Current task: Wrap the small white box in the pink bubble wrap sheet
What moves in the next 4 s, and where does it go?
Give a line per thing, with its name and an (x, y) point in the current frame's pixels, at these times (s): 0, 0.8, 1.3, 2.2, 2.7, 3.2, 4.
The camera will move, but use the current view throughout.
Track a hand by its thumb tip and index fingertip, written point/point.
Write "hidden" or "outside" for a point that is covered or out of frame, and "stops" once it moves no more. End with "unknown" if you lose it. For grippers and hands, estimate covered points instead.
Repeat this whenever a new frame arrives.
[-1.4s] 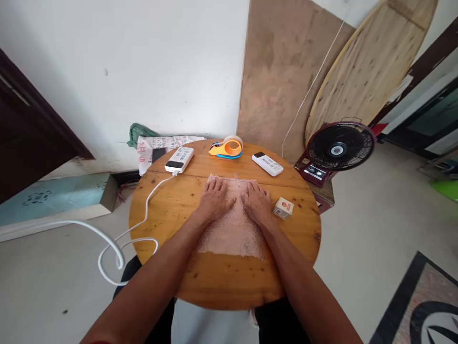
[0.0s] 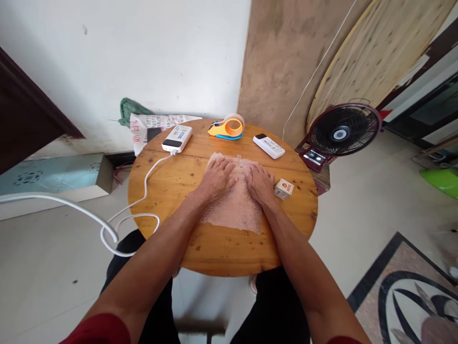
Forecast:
small white box: (283, 189) (283, 189) (283, 189) (283, 189) (282, 187) (263, 195) (246, 187)
left hand: (237, 178)/(236, 166) (243, 190)/(242, 175) (244, 191)/(242, 176) (246, 207)/(246, 184) (247, 207)/(245, 189) (245, 206)/(247, 176) (223, 174)/(231, 165)
right hand: (248, 173)/(250, 168) (253, 173)/(253, 160) (249, 175)/(248, 168) (252, 176)/(249, 170) (274, 190)/(280, 169) (259, 207)/(260, 194) (242, 197)/(244, 176)

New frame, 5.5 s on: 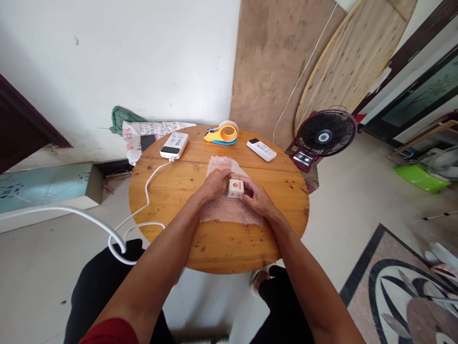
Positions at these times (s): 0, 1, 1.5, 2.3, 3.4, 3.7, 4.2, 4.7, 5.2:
pink bubble wrap sheet: (230, 200) (230, 200) (230, 199) (233, 197) (246, 181) (240, 179) stops
small white box: (235, 188) (234, 188) (239, 188) (263, 192) stops
left hand: (226, 180)/(234, 178) (228, 181)/(235, 178) (228, 180)/(234, 178) (223, 181)/(230, 170) (236, 183)/(234, 183) (237, 182)/(235, 184) (240, 190)/(236, 191) (239, 188)/(235, 186) (239, 189)/(236, 183)
right hand: (239, 197)/(236, 179) (239, 197)/(237, 178) (241, 197)/(237, 178) (252, 183)/(252, 170) (263, 181)/(254, 172) (251, 185)/(249, 179) (253, 188)/(249, 187) (253, 191)/(253, 182) (248, 188)/(242, 185)

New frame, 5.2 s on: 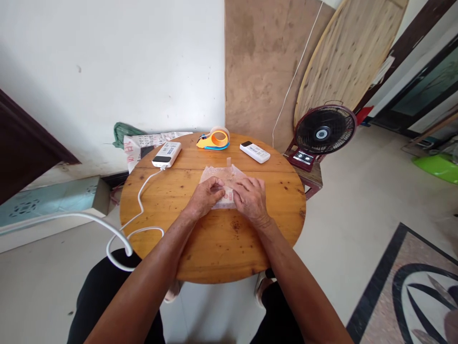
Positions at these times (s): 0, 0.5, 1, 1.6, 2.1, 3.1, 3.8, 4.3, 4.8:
left hand: (226, 192)/(224, 187) (224, 191)/(221, 185) (207, 195)/(210, 189) (205, 196)/(194, 195) (215, 191)/(210, 195) (224, 203)/(228, 206) stops
right hand: (235, 192)/(229, 189) (227, 197)/(226, 198) (227, 197)/(226, 197) (228, 197)/(227, 197) (227, 197)/(227, 197) (237, 196)/(230, 190) (245, 189)/(250, 175) (243, 193)/(247, 184) (241, 193)/(242, 182)

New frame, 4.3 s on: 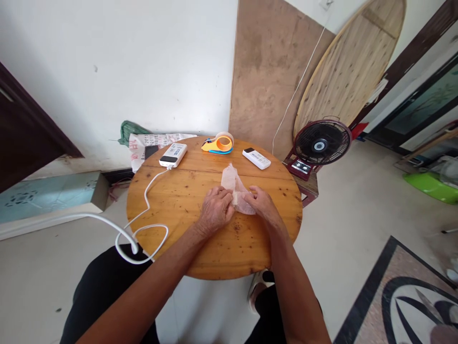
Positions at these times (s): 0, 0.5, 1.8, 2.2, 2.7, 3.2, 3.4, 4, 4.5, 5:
pink bubble wrap sheet: (235, 189) (233, 189) (231, 186) (230, 184) stops
right hand: (244, 196)/(248, 188) (243, 196)/(244, 186) (241, 196)/(237, 184) (240, 199)/(234, 183) (240, 196)/(236, 181) (247, 186)/(240, 180) (234, 185)/(227, 180) (235, 172)/(232, 173) (239, 174)/(243, 170) (233, 178)/(238, 179)

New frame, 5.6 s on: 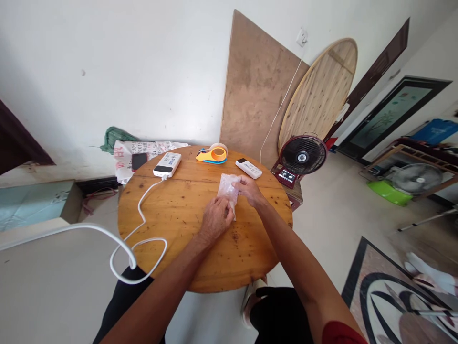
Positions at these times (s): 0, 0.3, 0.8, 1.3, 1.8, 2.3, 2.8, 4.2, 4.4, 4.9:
pink bubble wrap sheet: (228, 191) (228, 195) (227, 205) (228, 210) (225, 212) (224, 212) (229, 213) (228, 216) stops
left hand: (229, 209)/(230, 211) (228, 209)/(227, 208) (229, 207)/(220, 190) (225, 212)/(224, 207) (227, 214)/(225, 209) (226, 217)/(228, 197) (230, 216)/(231, 206) (232, 216)/(232, 207) (232, 216)/(231, 206) (233, 217)/(234, 211)
right hand: (233, 184)/(236, 184) (233, 194)/(237, 194) (232, 207)/(233, 206) (231, 213)/(232, 213) (231, 216)/(231, 217) (231, 219)/(229, 218) (236, 216)/(235, 211) (234, 215)/(231, 206) (233, 215)/(231, 208) (233, 213)/(231, 212)

